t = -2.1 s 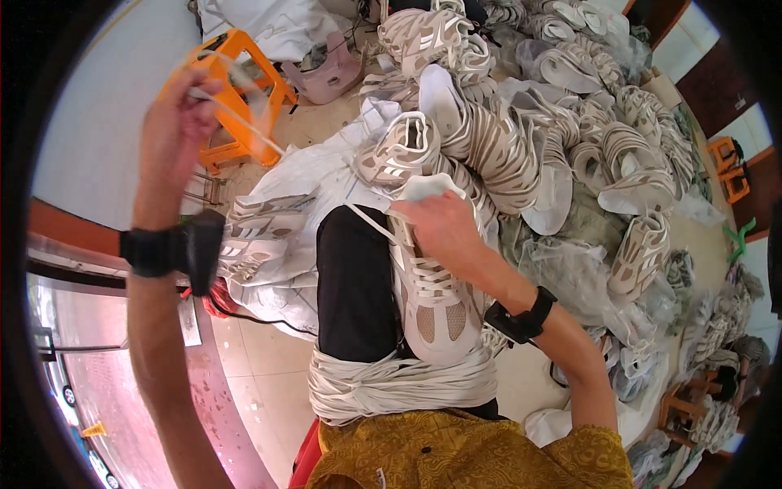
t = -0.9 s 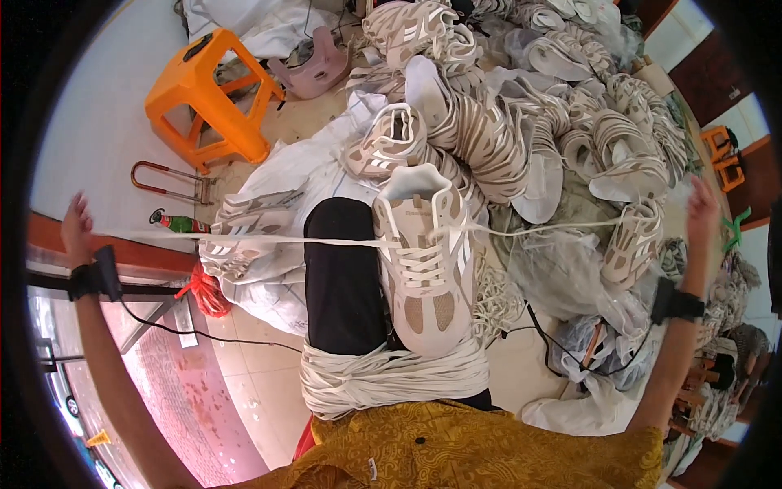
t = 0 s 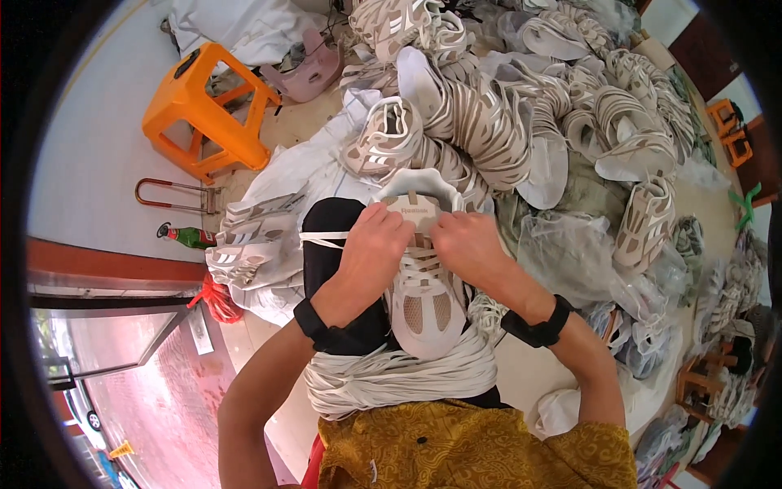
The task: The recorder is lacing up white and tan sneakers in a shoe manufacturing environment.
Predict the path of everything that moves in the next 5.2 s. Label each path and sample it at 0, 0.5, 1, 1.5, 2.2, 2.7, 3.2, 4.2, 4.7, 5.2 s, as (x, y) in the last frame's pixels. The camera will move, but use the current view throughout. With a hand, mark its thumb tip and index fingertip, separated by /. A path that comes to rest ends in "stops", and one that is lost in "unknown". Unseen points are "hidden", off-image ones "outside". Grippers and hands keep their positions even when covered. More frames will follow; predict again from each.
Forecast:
right hand: (439, 239)/(443, 237) (426, 244)/(427, 239) (423, 243)/(425, 237) (421, 243)/(424, 241) (419, 248)/(421, 236) (414, 235)/(402, 212) (410, 233)/(407, 215) (423, 246)/(428, 248) (425, 246)/(431, 242) (419, 248)/(425, 252)

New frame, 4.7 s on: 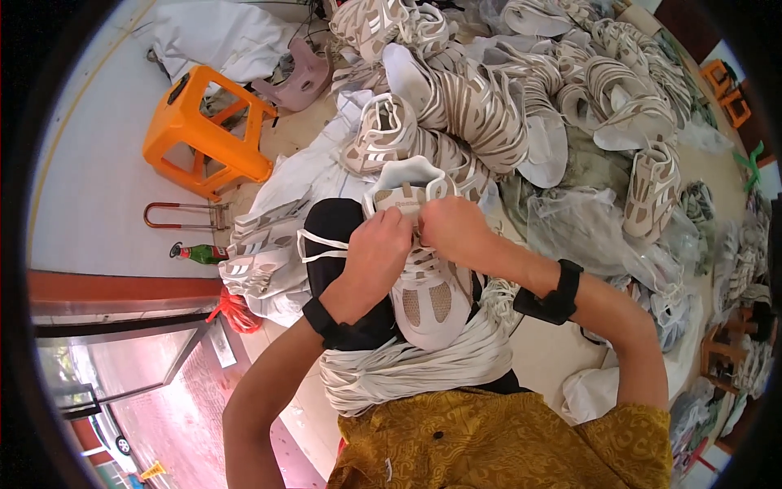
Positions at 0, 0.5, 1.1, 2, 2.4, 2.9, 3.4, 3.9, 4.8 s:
white shoelace: (418, 254) (414, 253) (419, 251) (404, 231) (395, 230) (405, 231) (417, 238) stops
left hand: (403, 235)/(400, 233) (397, 233)/(397, 232) (401, 234)/(401, 228) (140, 273)/(137, 270) (120, 308)/(117, 306) (132, 322)/(130, 321) (363, 259)/(354, 240) (306, 218)/(312, 212) (247, 223)/(258, 217)
right hand: (428, 235)/(433, 230) (421, 237)/(428, 241) (426, 232)/(428, 226) (621, 123)/(623, 121) (688, 121)/(688, 121) (735, 201)/(737, 203) (551, 202)/(541, 170) (549, 173)/(533, 159) (545, 156)/(533, 138)

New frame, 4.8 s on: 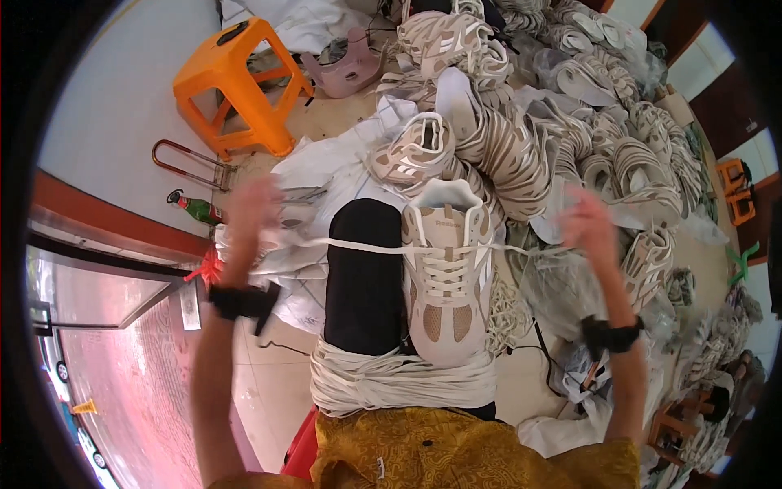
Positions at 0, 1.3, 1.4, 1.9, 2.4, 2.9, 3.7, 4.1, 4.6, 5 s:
white shoelace: (444, 257) (436, 270) (433, 271) (429, 273) (430, 277) (432, 278) (443, 259) stops
left hand: (265, 194)/(278, 191) (410, 252)/(404, 247) (412, 255)/(406, 251) (406, 259)/(404, 258) (441, 244)/(437, 240) (444, 249)/(444, 252) (440, 250)/(441, 255) (242, 165)/(256, 145) (167, 199)/(170, 193) (388, 250)/(393, 238)
right hand: (572, 217)/(565, 197) (474, 248)/(473, 252) (470, 265)/(469, 263) (461, 266)/(470, 265) (466, 257)/(470, 255) (465, 272)/(472, 267) (431, 289)/(428, 267) (631, 195)/(611, 193) (684, 220)/(678, 217) (672, 201)/(665, 200)

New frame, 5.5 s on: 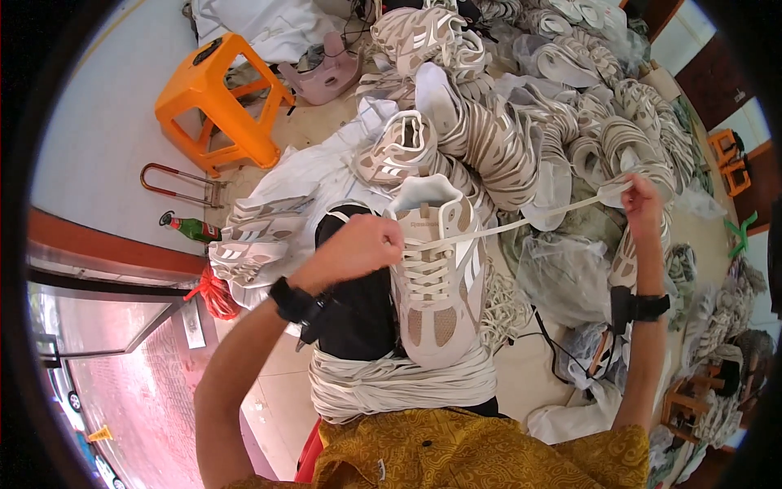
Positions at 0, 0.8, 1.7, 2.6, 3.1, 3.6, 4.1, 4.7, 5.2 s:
white shoelace: (428, 253) (425, 252) (424, 254) (420, 260) (416, 262) (415, 267) (421, 263) (428, 264) (424, 275)
left hand: (393, 253)/(389, 253) (265, 180)/(274, 173) (141, 209)/(143, 203) (391, 237)/(392, 229) (387, 248)/(386, 244) (394, 253)/(395, 246) (393, 246)/(386, 242) (425, 233)/(421, 230) (435, 240)/(436, 238)
right hand: (638, 177)/(630, 178) (477, 252)/(469, 249) (672, 183)/(664, 175) (431, 256)/(433, 253) (424, 265)/(428, 261) (423, 268)/(425, 262) (467, 237)/(458, 234) (457, 263)/(456, 260) (455, 251)/(463, 253)

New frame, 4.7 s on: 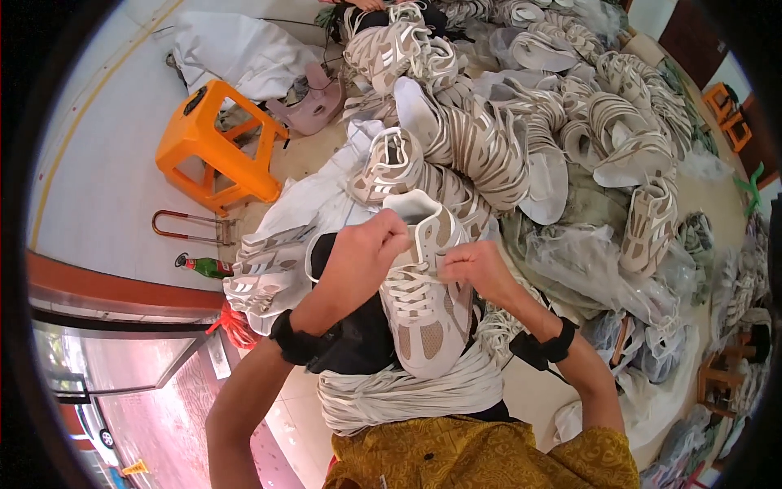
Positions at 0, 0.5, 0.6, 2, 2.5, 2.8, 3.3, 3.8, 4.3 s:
white shoelace: (411, 279) (411, 290) (412, 291) (359, 267) (396, 269) (407, 265) (390, 268) (398, 266) (404, 262)
left hand: (400, 250)/(396, 247) (417, 254)/(419, 252) (417, 254)/(420, 251) (272, 249)/(284, 248) (348, 238)/(350, 232) (368, 282)/(372, 275) (265, 297)/(281, 285) (212, 265)/(214, 257) (224, 246)/(227, 240)
right hand: (441, 274)/(442, 270) (438, 261)/(446, 263) (438, 262)/(445, 262) (440, 244)/(439, 230) (449, 243)/(442, 244) (477, 226)/(470, 232) (507, 198)/(496, 205) (599, 185)/(587, 190) (622, 181)/(612, 180)

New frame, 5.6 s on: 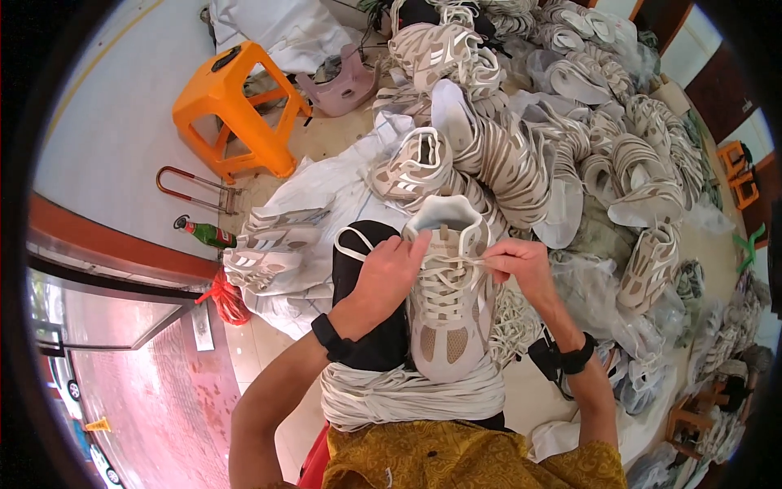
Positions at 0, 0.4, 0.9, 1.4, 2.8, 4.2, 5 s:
white and tan sneaker upper: (450, 289) (452, 287) (456, 290) (451, 292) (441, 294) (344, 136) (331, 150)
white shoelace: (444, 273) (439, 275) (439, 277) (438, 289) (434, 272) (298, 148) (313, 172)
left hand: (412, 261)/(416, 251) (416, 249)/(413, 248) (430, 252)/(429, 248) (449, 248)/(450, 247) (385, 121)/(385, 117) (278, 84)/(289, 88) (282, 127)/(288, 129)
right hand: (491, 261)/(485, 256) (482, 265)/(482, 259) (474, 261)/(473, 254) (468, 259)/(472, 261) (469, 257)/(465, 241) (494, 260)/(486, 249) (460, 239)/(449, 226)

